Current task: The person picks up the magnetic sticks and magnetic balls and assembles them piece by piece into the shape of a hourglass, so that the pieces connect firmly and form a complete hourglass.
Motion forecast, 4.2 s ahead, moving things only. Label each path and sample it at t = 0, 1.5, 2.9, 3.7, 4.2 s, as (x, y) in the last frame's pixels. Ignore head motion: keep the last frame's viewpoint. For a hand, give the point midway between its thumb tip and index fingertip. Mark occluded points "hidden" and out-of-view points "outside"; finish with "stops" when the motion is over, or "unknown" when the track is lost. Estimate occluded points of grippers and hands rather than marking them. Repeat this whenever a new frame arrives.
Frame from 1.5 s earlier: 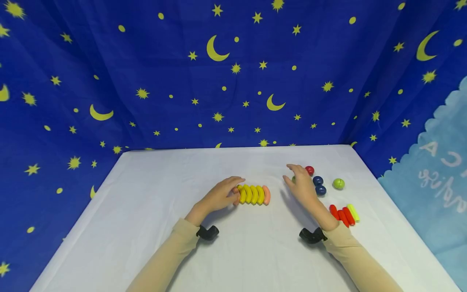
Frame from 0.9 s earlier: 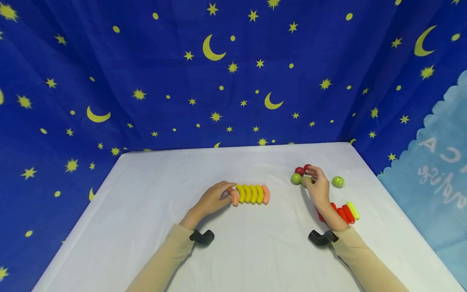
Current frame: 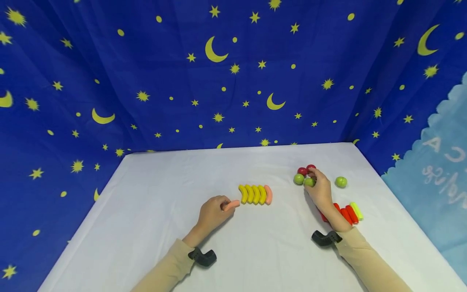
pink curved magnetic stick: (231, 205) (230, 207) (227, 224) stops
green magnetic ball: (309, 182) (240, 204) (239, 207) (234, 205) (233, 204)
yellow curved magnetic stick: (244, 194) (244, 194) (244, 194) (231, 189) (241, 193)
right hand: (307, 177) (236, 198) (238, 185) (233, 186) (242, 191)

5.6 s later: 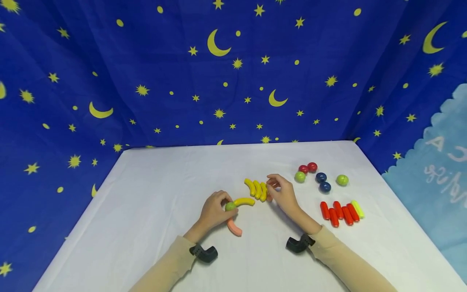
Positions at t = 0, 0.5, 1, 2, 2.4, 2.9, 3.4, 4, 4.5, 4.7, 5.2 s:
pink curved magnetic stick: (233, 228) (236, 235) (236, 236) (234, 234) (236, 244) (240, 240) stops
green magnetic ball: (231, 208) (228, 219) (228, 219) (226, 218) (225, 228) stops
yellow curved magnetic stick: (244, 201) (239, 206) (238, 206) (237, 203) (235, 211) (231, 209) stops
green magnetic ball: (300, 177) (301, 177) (298, 179) (254, 202) (249, 209) (242, 204) (235, 201) stops
right hand: (266, 182) (296, 173) (295, 176) (250, 201) (246, 208) (252, 199) (277, 188) (272, 189) stops

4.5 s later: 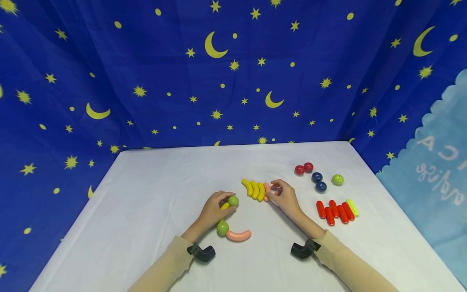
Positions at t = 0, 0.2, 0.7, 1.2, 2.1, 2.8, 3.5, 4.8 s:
pink curved magnetic stick: (239, 237) (239, 237) (240, 238) (239, 243) (248, 238) (248, 236) stops
green magnetic ball: (223, 229) (223, 229) (223, 230) (223, 233) (230, 238) stops
yellow curved magnetic stick: (224, 208) (224, 208) (224, 209) (225, 214) (222, 228) stops
green magnetic ball: (233, 201) (234, 201) (233, 202) (236, 205) (226, 207) (223, 207) stops
pink curved magnetic stick: (268, 191) (271, 191) (269, 190) (252, 206) (242, 203) (238, 204) stops
dark blue magnetic ball: (320, 187) (320, 187) (320, 187) (320, 187) (320, 187) (321, 186) (296, 189) (250, 210)
right hand: (267, 189) (269, 190) (268, 191) (250, 205) (274, 187) (318, 182) (294, 186) (251, 208)

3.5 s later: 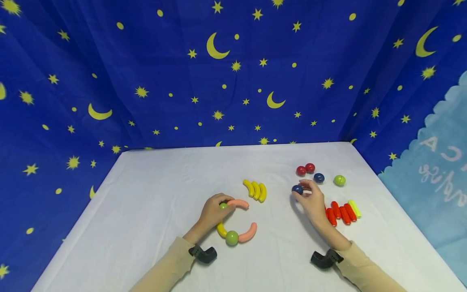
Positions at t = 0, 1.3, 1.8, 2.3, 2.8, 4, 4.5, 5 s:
pink curved magnetic stick: (249, 234) (249, 234) (246, 236) (247, 234) (252, 230) (267, 227) stops
green magnetic ball: (232, 238) (232, 237) (232, 236) (234, 236) (240, 236) (254, 238) stops
yellow curved magnetic stick: (221, 229) (221, 228) (221, 228) (223, 228) (227, 229) (238, 231) stops
green magnetic ball: (223, 206) (223, 206) (222, 205) (223, 206) (225, 207) (235, 211) stops
pink curved magnetic stick: (239, 203) (238, 202) (237, 202) (238, 202) (240, 202) (250, 204) stops
dark blue magnetic ball: (298, 190) (252, 211) (251, 210) (251, 210) (254, 209) (264, 210) stops
red straight magnetic stick: (323, 210) (323, 210) (323, 210) (323, 210) (323, 210) (323, 210) (321, 206) (297, 195)
left hand: (234, 204) (234, 202) (233, 202) (233, 202) (236, 204) (241, 211) stops
right hand: (295, 187) (253, 209) (239, 235) (240, 233) (247, 227) (320, 199) (316, 197) (294, 187)

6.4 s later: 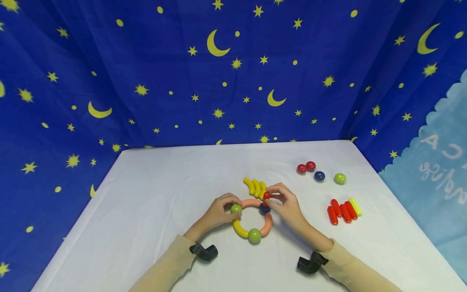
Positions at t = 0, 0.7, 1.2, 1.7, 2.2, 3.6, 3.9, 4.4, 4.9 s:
pink curved magnetic stick: (267, 225) (271, 224) (273, 223) (271, 221) (264, 217) (258, 214) (258, 209) (257, 202) (252, 206)
green magnetic ball: (254, 236) (262, 239) (266, 240) (268, 238) (264, 235) (260, 234) (265, 226) (271, 208) (263, 204)
yellow curved magnetic stick: (239, 230) (244, 235) (248, 240) (250, 241) (247, 242) (245, 244) (253, 239) (273, 225) (277, 217)
green magnetic ball: (236, 210) (237, 216) (238, 223) (237, 227) (231, 230) (229, 233) (236, 235) (260, 233) (277, 231)
pink curved magnetic stick: (250, 202) (249, 206) (249, 209) (246, 211) (238, 211) (233, 219) (232, 222) (245, 226) (259, 236)
dark blue magnetic ball: (264, 208) (264, 209) (263, 210) (259, 209) (250, 207) (247, 208) (244, 206) (244, 208) (246, 222)
red straight magnetic stick: (266, 199) (264, 200) (263, 200) (258, 200) (248, 199) (244, 198) (241, 197) (240, 201) (247, 215)
red straight magnetic stick: (336, 208) (337, 205) (338, 203) (338, 200) (318, 199) (262, 228) (268, 219) (273, 200) (265, 196)
left hand: (240, 211) (241, 214) (242, 209) (243, 211) (242, 205) (246, 205) (244, 203) (243, 207) (247, 222)
right hand: (265, 196) (329, 196) (334, 199) (335, 195) (318, 194) (257, 232) (262, 223) (269, 203) (263, 198)

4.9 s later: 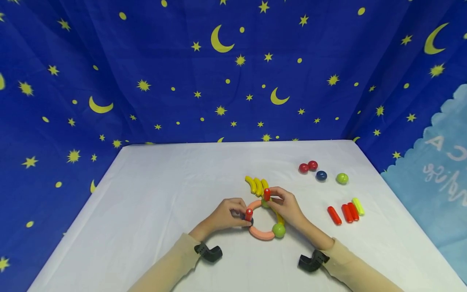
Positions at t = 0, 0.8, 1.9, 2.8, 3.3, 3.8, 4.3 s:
yellow curved magnetic stick: (279, 217) (278, 212) (278, 212) (278, 212) (276, 210) stops
dark blue magnetic ball: (247, 221) (249, 223) (249, 223) (249, 223) (250, 225) (253, 229) (252, 230)
red straight magnetic stick: (334, 216) hidden (298, 210) (282, 223) (284, 221) (285, 215) (285, 215)
right hand: (265, 197) (325, 200) (298, 206) (277, 222) (277, 222) (280, 218) (295, 201)

